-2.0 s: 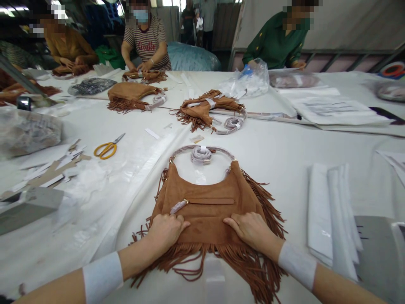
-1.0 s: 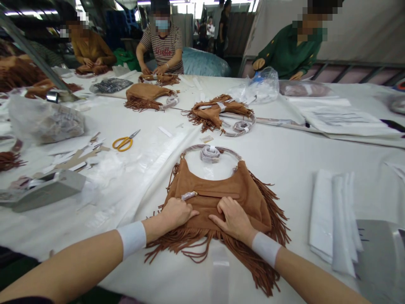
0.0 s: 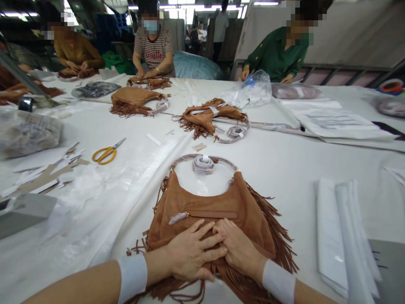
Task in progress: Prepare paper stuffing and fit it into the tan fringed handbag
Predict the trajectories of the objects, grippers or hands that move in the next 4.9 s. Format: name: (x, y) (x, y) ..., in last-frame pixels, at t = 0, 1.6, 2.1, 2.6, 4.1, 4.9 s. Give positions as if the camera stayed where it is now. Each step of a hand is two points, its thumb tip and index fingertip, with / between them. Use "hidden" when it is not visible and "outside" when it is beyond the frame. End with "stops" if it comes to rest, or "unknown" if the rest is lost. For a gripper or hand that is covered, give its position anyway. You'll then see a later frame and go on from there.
tan fringed handbag: (208, 221) (205, 230) (204, 229) (203, 228) (207, 225) (205, 225)
folded white paper stuffing strip: hidden hidden hidden hidden (303, 239) (311, 247)
stack of folded white paper strips: (345, 236) (355, 243) (379, 245) hidden (351, 241) (366, 261)
left hand: (213, 282)/(229, 250) (214, 254)/(223, 233) (213, 251)/(216, 239) (211, 249)/(214, 242) (211, 250)/(216, 241) (216, 248)/(213, 244)
right hand: (219, 240)/(214, 238) (363, 238)/(371, 236) (373, 239)/(385, 233) unknown

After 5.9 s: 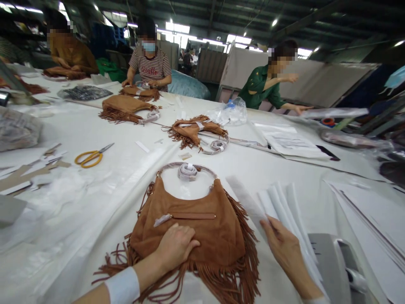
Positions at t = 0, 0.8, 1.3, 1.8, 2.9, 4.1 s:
folded white paper stuffing strip: (278, 236) (194, 237) (191, 239) stops
left hand: (198, 240)/(192, 241) (200, 255)/(196, 244) (196, 248)/(192, 243) (193, 238)/(191, 239) (187, 255)/(196, 252) (177, 266)/(196, 252)
right hand: (260, 221)/(257, 217) (194, 235)/(197, 246) (217, 234)/(218, 243) (203, 242)/(204, 236) (204, 232)/(203, 233) (193, 274)/(194, 288)

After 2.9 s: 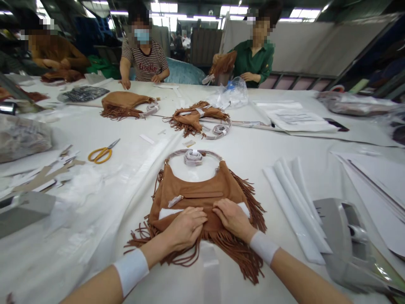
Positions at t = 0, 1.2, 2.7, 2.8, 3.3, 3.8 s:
left hand: (202, 227)/(210, 224) (195, 236)/(210, 224) (183, 246)/(210, 222) (183, 246)/(210, 222) (195, 242)/(212, 222) (191, 244)/(210, 222)
right hand: (215, 208)/(215, 209) (209, 242)/(211, 253) (234, 244)/(234, 232) (218, 247)/(216, 240) (197, 280)/(202, 283) (226, 239)/(218, 226)

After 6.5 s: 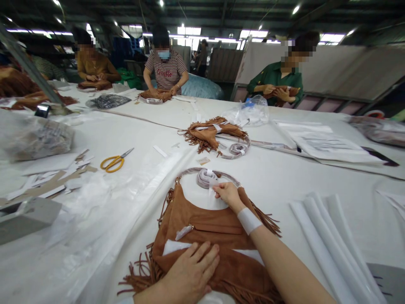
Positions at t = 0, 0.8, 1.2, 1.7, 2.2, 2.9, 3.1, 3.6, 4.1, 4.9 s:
tan fringed handbag: (208, 238) (214, 242) (215, 242) (214, 241) (214, 244) (213, 247) (213, 246) (213, 246) (213, 248) (214, 241)
translucent paper band: (213, 191) (224, 274) (224, 260) (221, 251) (223, 283) (213, 281) (213, 285) outside outside (207, 277)
left hand: (215, 288)/(220, 257) (212, 290)/(217, 263) (205, 285)/(218, 261) (199, 283)/(222, 258) (199, 279)/(221, 264) (205, 286)/(220, 267) (205, 287)/(221, 269) (202, 286)/(222, 274) (205, 292)/(222, 276) (201, 286)/(221, 254)
right hand: (213, 186)/(215, 192) (231, 266)/(219, 262) (229, 269)/(217, 264) (226, 272)/(214, 269) (206, 212)/(208, 201) outside outside outside outside (224, 259)/(217, 264)

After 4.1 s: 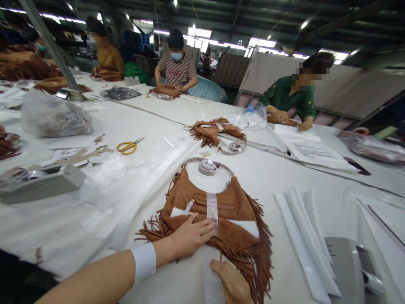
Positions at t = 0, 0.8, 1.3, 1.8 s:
left hand: (203, 241)/(217, 232) (200, 239)/(217, 218) (209, 232)/(221, 214) (221, 246)/(228, 225)
right hand: (224, 272)/(211, 264) (220, 220)/(214, 224) (218, 212)/(220, 220) (218, 213)/(218, 218)

